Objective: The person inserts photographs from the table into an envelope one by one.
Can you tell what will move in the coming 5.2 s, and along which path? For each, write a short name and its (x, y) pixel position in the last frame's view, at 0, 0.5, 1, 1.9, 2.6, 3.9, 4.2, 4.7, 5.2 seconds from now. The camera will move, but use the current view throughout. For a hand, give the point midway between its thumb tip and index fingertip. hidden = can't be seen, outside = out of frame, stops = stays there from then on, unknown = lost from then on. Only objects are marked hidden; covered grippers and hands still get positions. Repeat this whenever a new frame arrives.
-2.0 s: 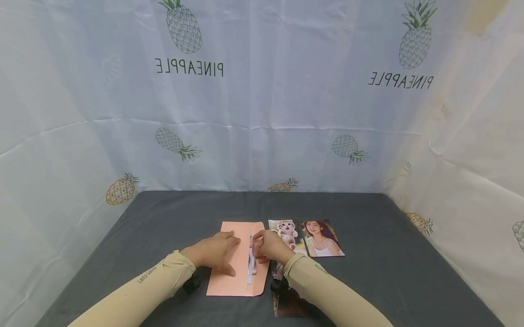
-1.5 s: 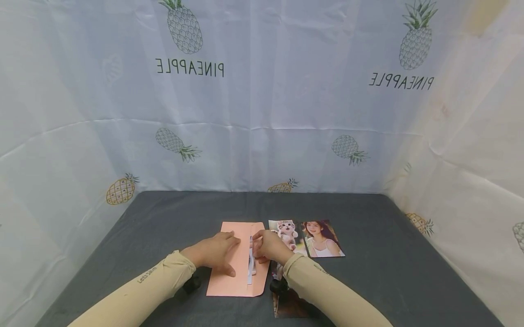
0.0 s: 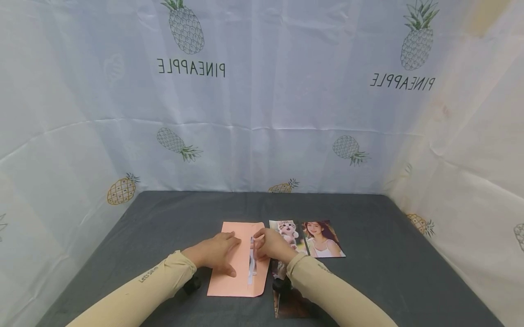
dark glossy photograph: (292, 305) (292, 305) (292, 305) (292, 305) (289, 287) (289, 293) (289, 291) (290, 277) (286, 257)
right hand: (253, 251) (272, 235) (298, 255) (312, 274) (309, 275) (309, 276) (310, 270) (312, 254) (309, 232)

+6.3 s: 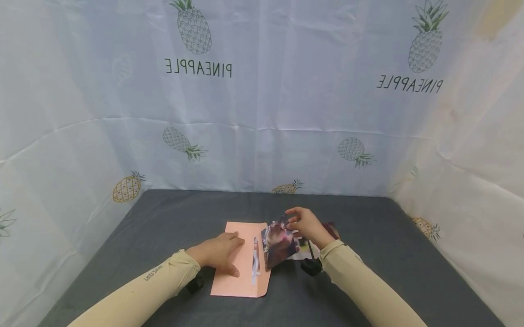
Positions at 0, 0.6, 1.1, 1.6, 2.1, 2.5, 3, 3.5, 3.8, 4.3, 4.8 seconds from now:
dark glossy photograph: (280, 243) (273, 246) (273, 247) (274, 249) (270, 255) (269, 256) (266, 258) (263, 258) (263, 259) stops
right hand: (287, 221) (281, 224) (280, 226) (281, 230) (277, 236) (278, 238) (275, 242) (269, 246) (267, 249) (264, 250) (262, 251)

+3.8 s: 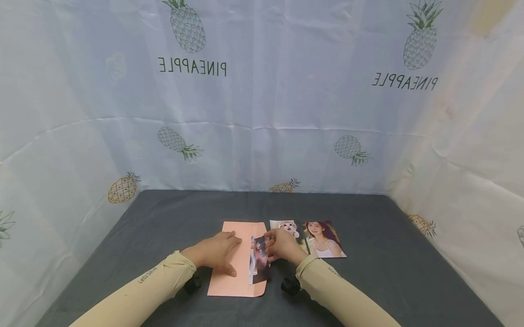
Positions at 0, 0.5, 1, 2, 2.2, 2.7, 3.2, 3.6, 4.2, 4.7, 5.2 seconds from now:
right hand: (264, 248) (261, 249) (259, 251) (255, 254) (255, 255) (255, 256) (255, 256) (257, 247) (296, 221) (325, 218) (334, 227)

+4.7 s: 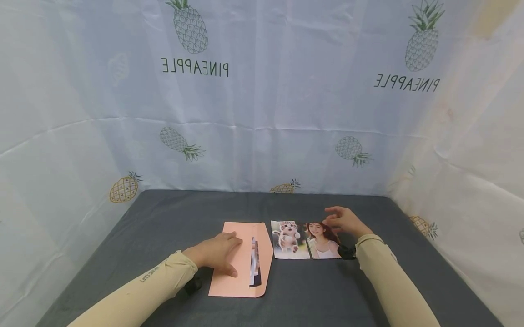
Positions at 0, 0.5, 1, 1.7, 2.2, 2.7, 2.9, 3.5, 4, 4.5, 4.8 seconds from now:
photograph of a woman in a white top: (324, 240) (324, 240) (325, 240) (325, 240) (325, 241) (327, 241) (330, 240) (327, 224) (310, 224) (292, 237) (283, 248)
right hand: (326, 219) (335, 228) (332, 231) (332, 233) (332, 233) (337, 231) (341, 228) (342, 212) (322, 210) (302, 221) (293, 228)

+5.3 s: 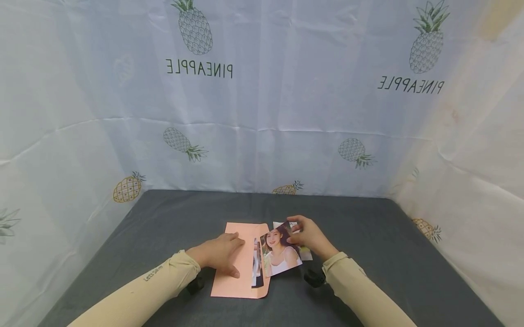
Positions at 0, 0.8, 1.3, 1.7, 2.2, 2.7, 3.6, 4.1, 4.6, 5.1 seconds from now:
photograph of a woman in a white top: (280, 250) (277, 250) (277, 251) (276, 253) (271, 256) (271, 256) (266, 260) (263, 261) (261, 262) (258, 263)
right hand: (288, 232) (284, 232) (283, 233) (281, 235) (279, 240) (281, 241) (274, 245) (270, 249) (264, 252) (260, 254)

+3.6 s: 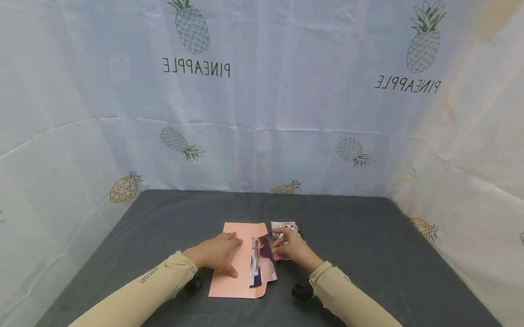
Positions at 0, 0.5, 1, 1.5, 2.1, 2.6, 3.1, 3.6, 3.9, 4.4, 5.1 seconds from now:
photograph of a woman in a white top: (264, 260) (261, 261) (259, 261) (256, 262) stops
right hand: (272, 244) (267, 248) (262, 252) (258, 254) (257, 254) stops

